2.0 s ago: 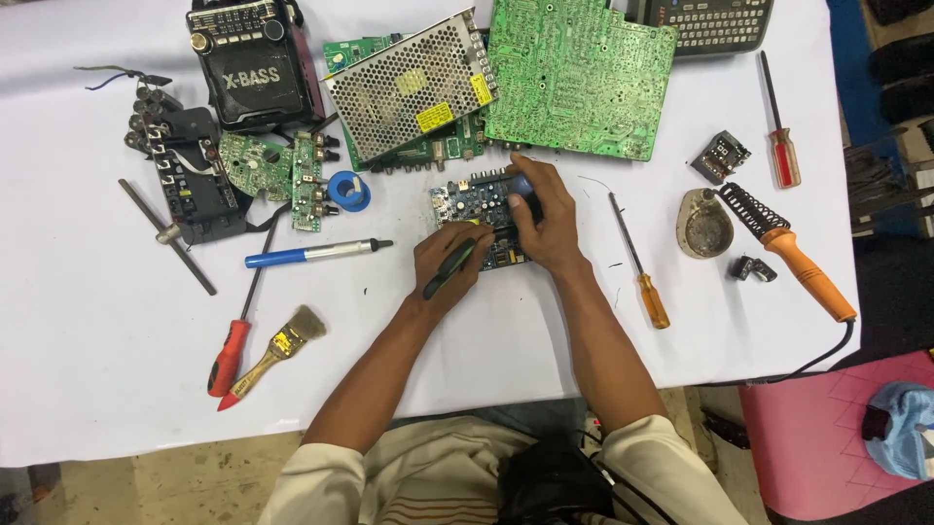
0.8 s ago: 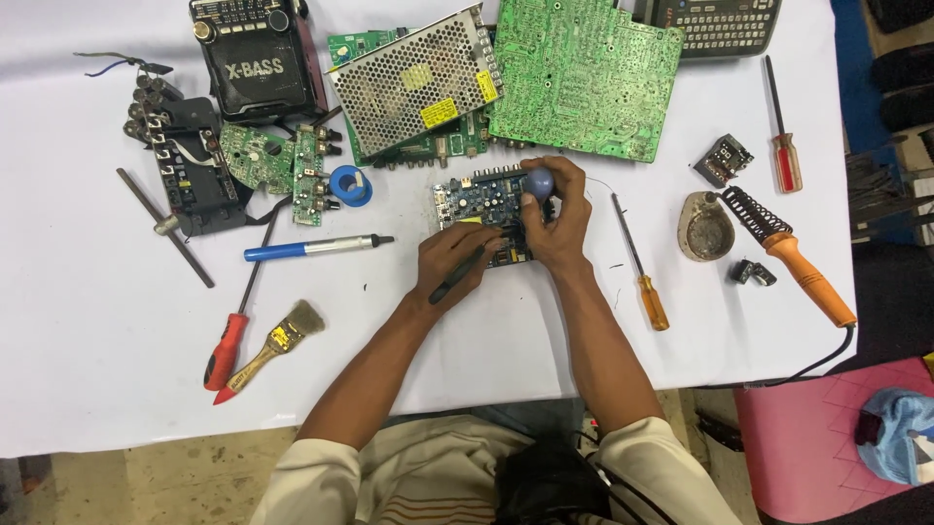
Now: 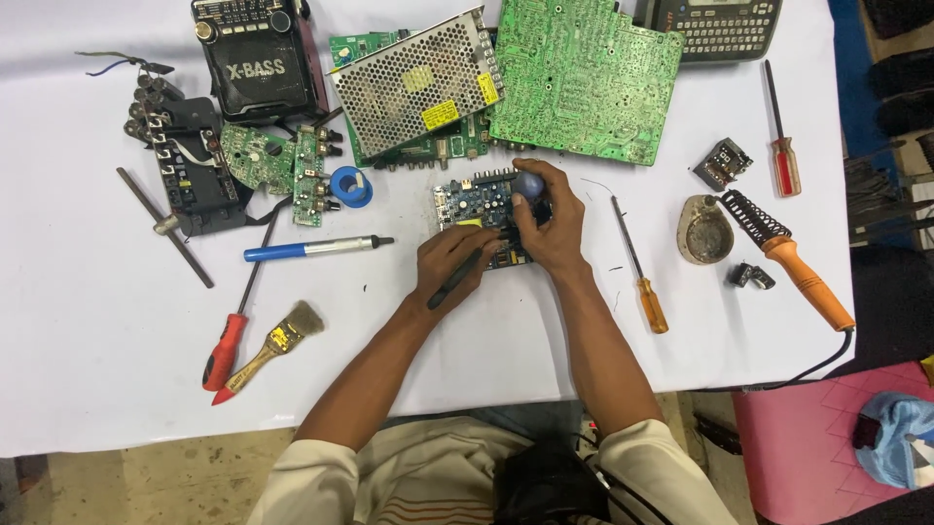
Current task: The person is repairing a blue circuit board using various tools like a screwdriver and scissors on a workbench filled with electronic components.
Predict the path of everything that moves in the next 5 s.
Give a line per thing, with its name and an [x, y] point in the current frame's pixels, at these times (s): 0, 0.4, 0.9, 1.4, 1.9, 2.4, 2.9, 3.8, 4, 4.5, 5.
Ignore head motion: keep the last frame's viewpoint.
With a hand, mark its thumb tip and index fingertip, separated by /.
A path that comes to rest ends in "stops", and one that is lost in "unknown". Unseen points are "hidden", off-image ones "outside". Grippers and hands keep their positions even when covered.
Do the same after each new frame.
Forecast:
scissors with black and green handles: [460, 271] [456, 264] [450, 269] [453, 269] [444, 261] [455, 268] [447, 269] [461, 266] [457, 269] [416, 249] [386, 274]
stubby blue screwdriver: [528, 188] [531, 188] [526, 188] [522, 188] [525, 194] [508, 198] [507, 199] [500, 210] [508, 198] [582, 183] [602, 217]
left hand: [498, 239]/[501, 234] [491, 232]/[493, 227] [484, 232]/[488, 228] [488, 231]/[488, 227] [478, 234]/[479, 240] [485, 236]/[482, 239] [484, 238]/[481, 242] [484, 237]/[485, 241] [477, 239]/[479, 239] [450, 238]/[456, 237] [407, 256]/[406, 241]
right hand: [521, 193]/[528, 165] [523, 192]/[528, 169] [525, 189]/[519, 164] [524, 191]/[517, 164] [520, 203]/[529, 165] [498, 205]/[500, 173] [505, 206]/[497, 176] [490, 219]/[483, 190] [495, 210]/[505, 173] [573, 190]/[585, 166] [594, 241]/[598, 219]

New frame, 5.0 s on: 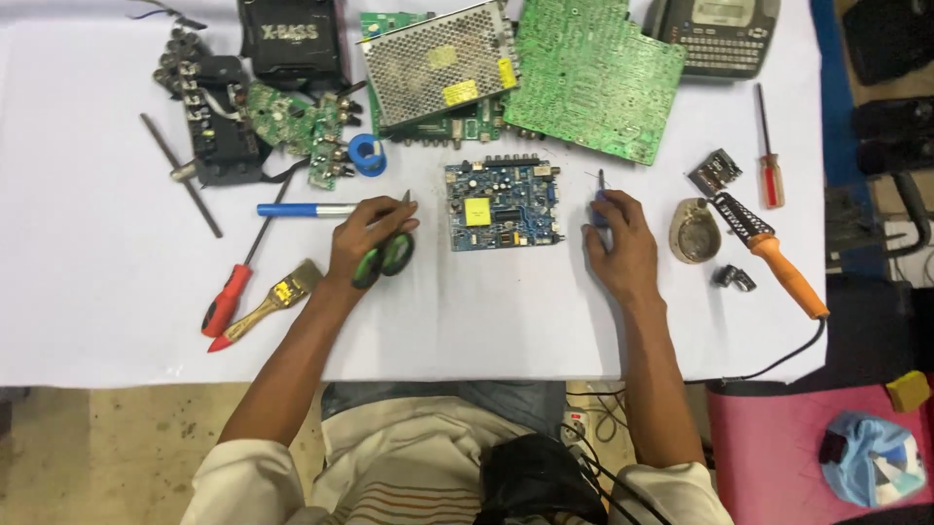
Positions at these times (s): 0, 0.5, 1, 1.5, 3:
scissors with black and green handles: [391, 241] [412, 239] [406, 233] stops
blue and silver desoldering pump: [324, 210] [324, 210] [324, 210] [287, 207] [460, 224]
left hand: [413, 224]/[414, 208] [413, 225]/[423, 213] [370, 230]/[368, 198] [318, 218]/[335, 198] [483, 219]/[476, 203]
right hand: [591, 228]/[596, 207] [416, 299]/[406, 273] [446, 315]/[435, 296] [479, 298]/[469, 286] [617, 263]/[624, 253]

